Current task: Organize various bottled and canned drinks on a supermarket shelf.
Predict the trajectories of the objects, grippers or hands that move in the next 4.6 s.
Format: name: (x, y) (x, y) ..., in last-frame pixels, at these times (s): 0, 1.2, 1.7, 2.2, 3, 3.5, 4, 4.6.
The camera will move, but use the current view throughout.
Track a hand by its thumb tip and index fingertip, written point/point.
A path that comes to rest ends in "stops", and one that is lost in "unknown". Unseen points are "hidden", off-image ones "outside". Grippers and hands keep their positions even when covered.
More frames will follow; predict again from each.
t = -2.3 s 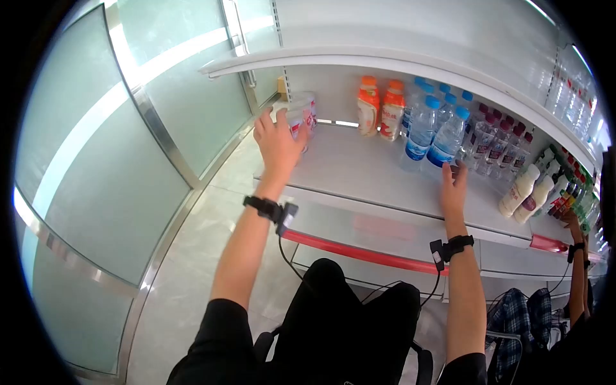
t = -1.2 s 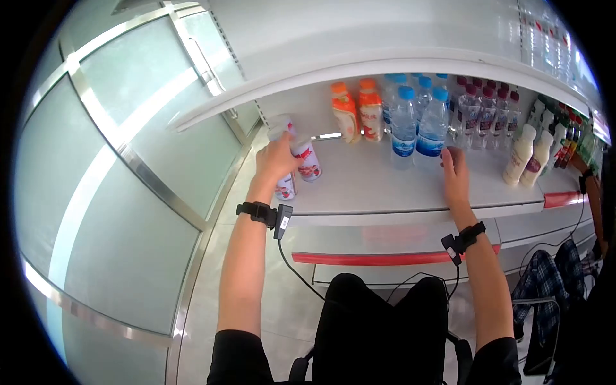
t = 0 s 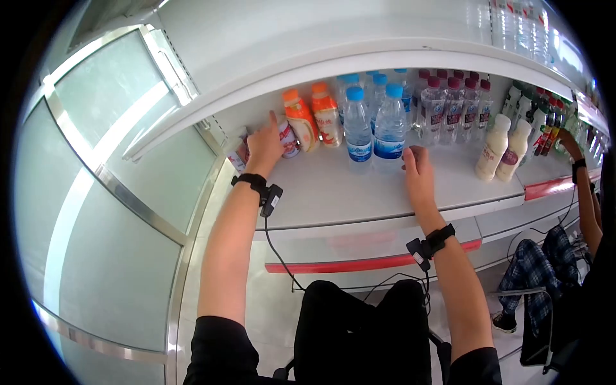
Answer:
white and red drink can: (287, 138) (283, 150) (283, 150) (283, 150) (286, 141) (288, 151) (257, 171) (258, 171)
white and red drink can: (238, 156) (238, 155) (249, 156) (263, 155) (259, 155) (262, 153) stops
left hand: (282, 143)/(270, 113) (252, 151)/(225, 153) (219, 137)/(238, 133) (262, 144)/(254, 145) (296, 144)/(277, 130) (295, 153)/(281, 137) (264, 155)/(236, 143) (270, 163)/(241, 153)

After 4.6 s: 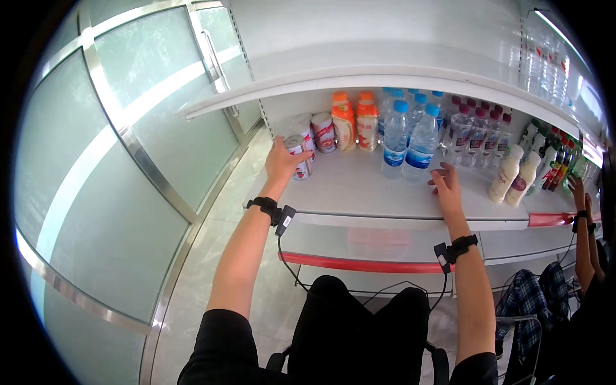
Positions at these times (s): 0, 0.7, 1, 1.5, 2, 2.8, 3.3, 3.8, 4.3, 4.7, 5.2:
white and red drink can: (324, 132) (324, 132) (324, 132) (324, 132) (324, 132) (322, 136) (308, 108) (281, 175) (286, 171) (288, 166) (289, 171)
orange-capped milky drink bottle: (367, 122) (365, 121) (362, 124) (349, 137) (347, 136) stops
left hand: (311, 152)/(285, 139) (378, 106)/(363, 96) (375, 108)/(357, 101) (360, 118)/(342, 112) (353, 118)/(335, 108) (330, 124)/(311, 111) (313, 102)/(292, 84) (290, 163)/(267, 154) (301, 171)/(275, 160) (302, 172)/(274, 158) (349, 189)/(332, 164)
right hand: (434, 170)/(440, 161) (434, 168)/(440, 161) (434, 168)/(439, 161) (433, 170)/(439, 162) (433, 170)/(439, 162) (435, 169)/(439, 162) (437, 169)/(440, 161) (436, 171)/(440, 162) (434, 170)/(440, 163) (437, 170)/(440, 167) (448, 190)/(451, 187)

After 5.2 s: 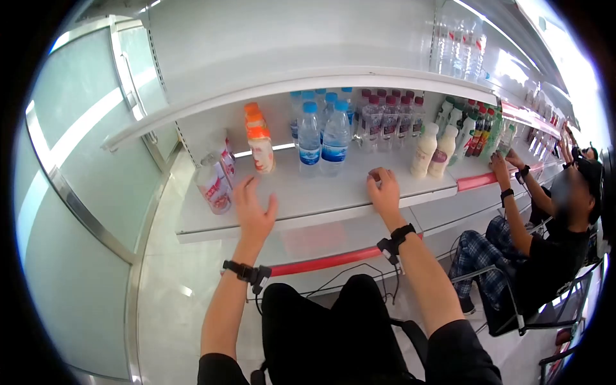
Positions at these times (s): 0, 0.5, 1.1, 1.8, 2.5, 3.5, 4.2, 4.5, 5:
water bottle with bright blue label: (347, 106) hidden hidden hidden hidden hidden hidden hidden (385, 99)
left hand: (273, 195)/(252, 174) (316, 168)/(295, 151) (321, 165)/(294, 146) (323, 167)/(303, 145) (321, 166)/(309, 145) (324, 167)/(296, 145) (331, 169)/(299, 134) stops
right hand: (369, 176)/(372, 173) (370, 173)/(371, 171) (339, 144)/(353, 130) (330, 155)/(337, 141) (329, 154)/(341, 140) (346, 144)/(363, 131) (345, 84)/(346, 79) (354, 82)/(356, 79) (399, 94)/(409, 90)

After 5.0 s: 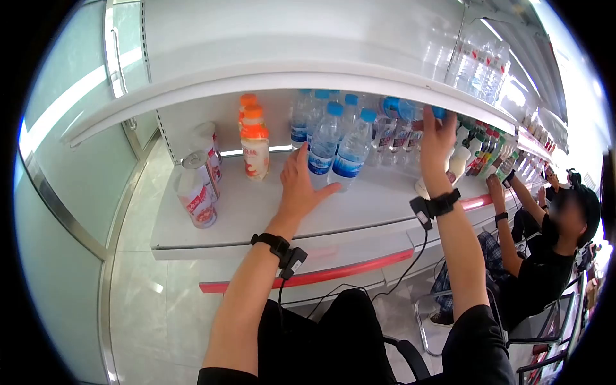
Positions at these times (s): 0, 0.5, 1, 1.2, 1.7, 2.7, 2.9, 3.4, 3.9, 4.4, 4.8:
water bottle with dark blue label: (325, 143) (325, 143) (325, 143) (325, 143) (325, 143) (325, 143) (325, 143) (325, 143) (325, 143) (334, 137) (338, 138)
water bottle with dark blue label: (353, 149) (353, 149) (353, 149) (357, 145) (375, 137) (361, 115) (364, 115) (371, 131) (365, 117) (365, 109) (371, 106)
water bottle with bright blue label: (409, 110) (441, 170) (262, 172) (274, 176) stops
left hand: (337, 183)/(303, 140) (333, 176)/(308, 137) (288, 187)/(258, 171) (294, 193)/(265, 174) (292, 192)/(260, 174) (293, 193)/(263, 175) (294, 192)/(262, 173) (290, 193)/(245, 173) (334, 172)/(295, 156) (313, 141)/(307, 133) (306, 120)/(303, 122)
right hand: (431, 109)/(438, 105) (444, 176)/(454, 162) (346, 159)/(369, 144) (341, 165)/(360, 151) (361, 150)/(382, 142) (358, 145)/(355, 133) (354, 148)/(357, 134) (354, 145)/(372, 133) (354, 130)/(360, 126) (349, 130)/(355, 124) (343, 135)/(356, 123)

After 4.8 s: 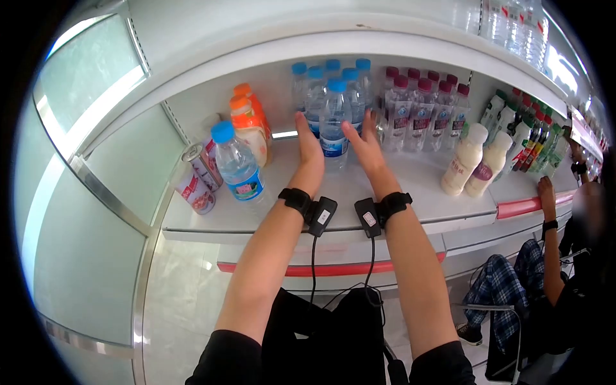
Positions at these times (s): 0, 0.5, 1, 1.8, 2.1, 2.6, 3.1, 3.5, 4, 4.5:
left hand: (294, 107)/(306, 108) (295, 111)/(316, 106) (307, 112)/(316, 108) (348, 161)/(333, 148) (350, 162)/(333, 149) (345, 161)/(329, 138) (346, 171)/(321, 143) (295, 237)/(272, 220) (274, 199)/(234, 179) (270, 202)/(229, 181)
right hand: (342, 121)/(368, 106) (343, 119)/(367, 100) (347, 120)/(374, 98) (353, 116)/(379, 102) unknown

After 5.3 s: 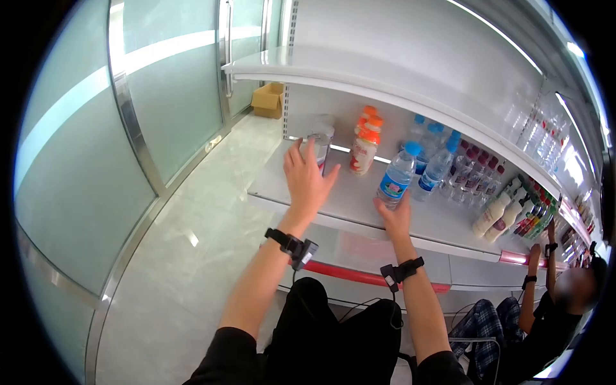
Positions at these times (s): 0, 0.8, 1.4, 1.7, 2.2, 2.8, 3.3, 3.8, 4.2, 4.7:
white and red drink can: (323, 133) (323, 133) (323, 133) (323, 133) (323, 133) (323, 133) (323, 145) (317, 146) (306, 138) (303, 132)
white and red drink can: (310, 162) (310, 162) (310, 162) (307, 153) (342, 153) (346, 137) stops
left hand: (333, 160)/(311, 133) (317, 142)/(308, 129) (315, 127)/(301, 118) (313, 166)/(290, 139) (339, 160)/(338, 135) (344, 147)/(337, 116) (331, 139)/(312, 118) (329, 139)/(309, 124) (309, 130)/(295, 119) (296, 125)/(290, 113)

